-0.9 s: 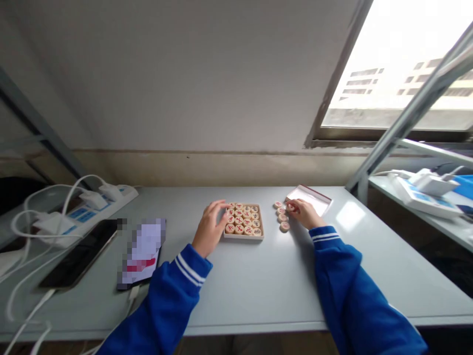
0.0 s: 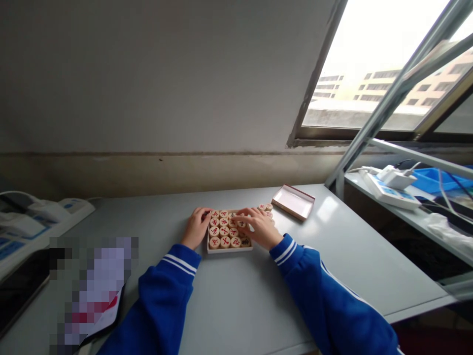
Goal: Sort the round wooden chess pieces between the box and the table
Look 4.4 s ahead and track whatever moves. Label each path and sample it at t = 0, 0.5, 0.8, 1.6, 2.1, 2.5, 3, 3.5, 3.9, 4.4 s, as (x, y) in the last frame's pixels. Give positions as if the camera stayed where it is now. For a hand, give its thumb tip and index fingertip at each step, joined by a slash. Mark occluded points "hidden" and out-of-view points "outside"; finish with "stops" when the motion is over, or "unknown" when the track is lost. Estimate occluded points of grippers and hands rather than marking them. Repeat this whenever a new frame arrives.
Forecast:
round wooden chess piece: (235, 219) (270, 209) stops
round wooden chess piece: hidden hidden hidden (234, 232) (236, 229) (280, 220) (277, 217) stops
right hand: (240, 226)/(232, 218) (267, 211)/(271, 209) (274, 212)/(275, 210) (273, 214)/(271, 206) (239, 233)/(236, 225) (278, 220)/(280, 216) (278, 220)/(276, 212) unknown

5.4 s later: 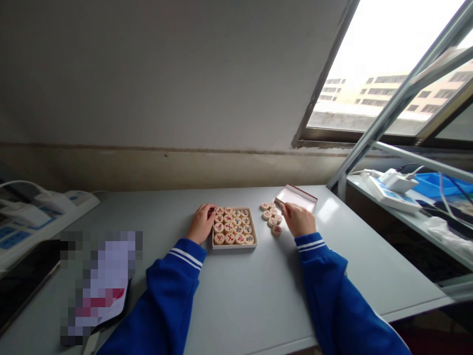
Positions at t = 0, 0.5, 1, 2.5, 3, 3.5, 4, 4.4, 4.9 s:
round wooden chess piece: (272, 222) hidden hidden (272, 221) (277, 220) (283, 220) (288, 219) stops
round wooden chess piece: (276, 230) (276, 230) (276, 230) (276, 229) (282, 228) (288, 227) (294, 226) stops
round wooden chess piece: (240, 238) (241, 236) (265, 220) hidden hidden hidden (302, 226) stops
round wooden chess piece: hidden hidden hidden hidden hidden hidden (229, 213) (265, 208) (275, 209)
right hand: (279, 207)/(280, 213) (242, 240)/(239, 235) (265, 226)/(265, 220) (270, 231)/(272, 205) (261, 214)/(255, 204) (272, 212)/(264, 204) (234, 218)/(227, 213) (263, 208)/(261, 205) (235, 227)/(230, 219)

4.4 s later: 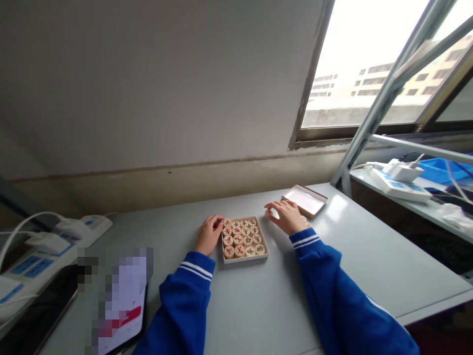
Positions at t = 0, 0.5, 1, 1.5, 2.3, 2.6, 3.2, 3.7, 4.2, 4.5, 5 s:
round wooden chess piece: (268, 213) (279, 213) (279, 213) hidden hidden hidden hidden hidden hidden hidden hidden
round wooden chess piece: hidden (237, 229) (249, 224) hidden hidden hidden hidden hidden hidden hidden hidden
round wooden chess piece: hidden hidden hidden hidden (239, 251) (239, 251) (238, 248) (285, 237) (285, 228) (289, 230) (295, 233)
right hand: (267, 213)/(265, 211) (241, 235)/(235, 228) (247, 230)/(246, 222) (259, 231)/(252, 223) (276, 230)/(274, 221) (279, 232)/(273, 224) (244, 253)/(236, 245) (288, 238)/(284, 226) (286, 227)/(280, 210) (284, 224)/(279, 205) (230, 229)/(222, 221)

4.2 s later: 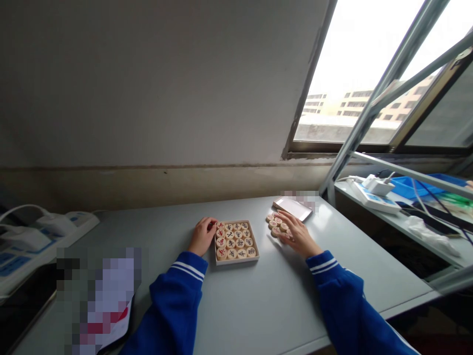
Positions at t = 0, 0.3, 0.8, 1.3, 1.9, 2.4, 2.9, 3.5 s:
round wooden chess piece: (276, 232) (279, 234) (284, 237) stops
round wooden chess piece: hidden hidden (220, 224) (243, 214) (264, 220) stops
round wooden chess piece: hidden hidden hidden (221, 236) (221, 236) (239, 228) (252, 227) (266, 226)
right hand: (277, 231)/(272, 215) (275, 228)/(270, 210) (224, 230)/(216, 222) (242, 216)/(242, 212) (228, 238)/(220, 229) (238, 231)/(239, 224) (246, 231)/(241, 224) (224, 251)/(221, 242)

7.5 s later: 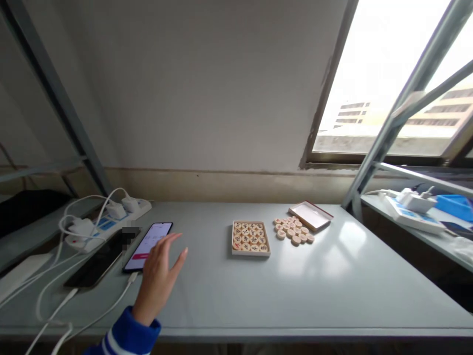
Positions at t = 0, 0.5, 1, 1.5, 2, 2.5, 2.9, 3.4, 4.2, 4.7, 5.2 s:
round wooden chess piece: (236, 246) (237, 242) (273, 236) hidden hidden hidden hidden hidden hidden hidden hidden
round wooden chess piece: hidden hidden hidden hidden (252, 224) (248, 222) (249, 225) (267, 222) hidden hidden hidden
round wooden chess piece: hidden hidden hidden hidden hidden hidden hidden (247, 229) (248, 231) (275, 226) hidden
left hand: (187, 247)/(181, 233) (232, 220)/(232, 216) (230, 221)/(231, 219) (230, 221)/(230, 218) (228, 220)/(229, 218) (222, 218)/(224, 217) stops

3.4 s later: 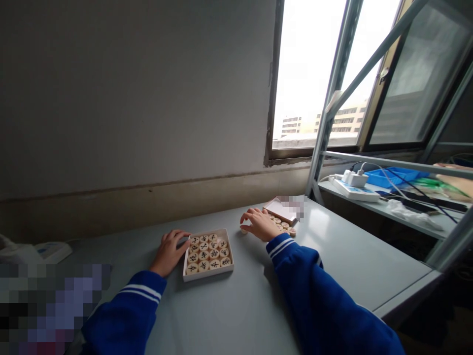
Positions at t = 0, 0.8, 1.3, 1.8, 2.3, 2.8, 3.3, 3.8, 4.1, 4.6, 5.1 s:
round wooden chess piece: (222, 245) (224, 246) (253, 232) hidden hidden hidden hidden hidden hidden hidden hidden
round wooden chess piece: hidden hidden (225, 253) (225, 253) (225, 255) (226, 256) (262, 228) hidden hidden hidden hidden
round wooden chess piece: (225, 260) (225, 260) (225, 260) (225, 260) (225, 260) (225, 260) (225, 260) (225, 260) (223, 264) (256, 245) (269, 240)
right hand: (242, 227)/(243, 224) (219, 247)/(221, 239) (250, 233)/(252, 229) (249, 233)/(251, 230) (221, 252)/(220, 246) (222, 258)/(223, 250) (257, 231)/(259, 230) (249, 240)/(250, 237) (219, 272)/(221, 265) (253, 243)/(253, 239) (267, 245)/(266, 237)

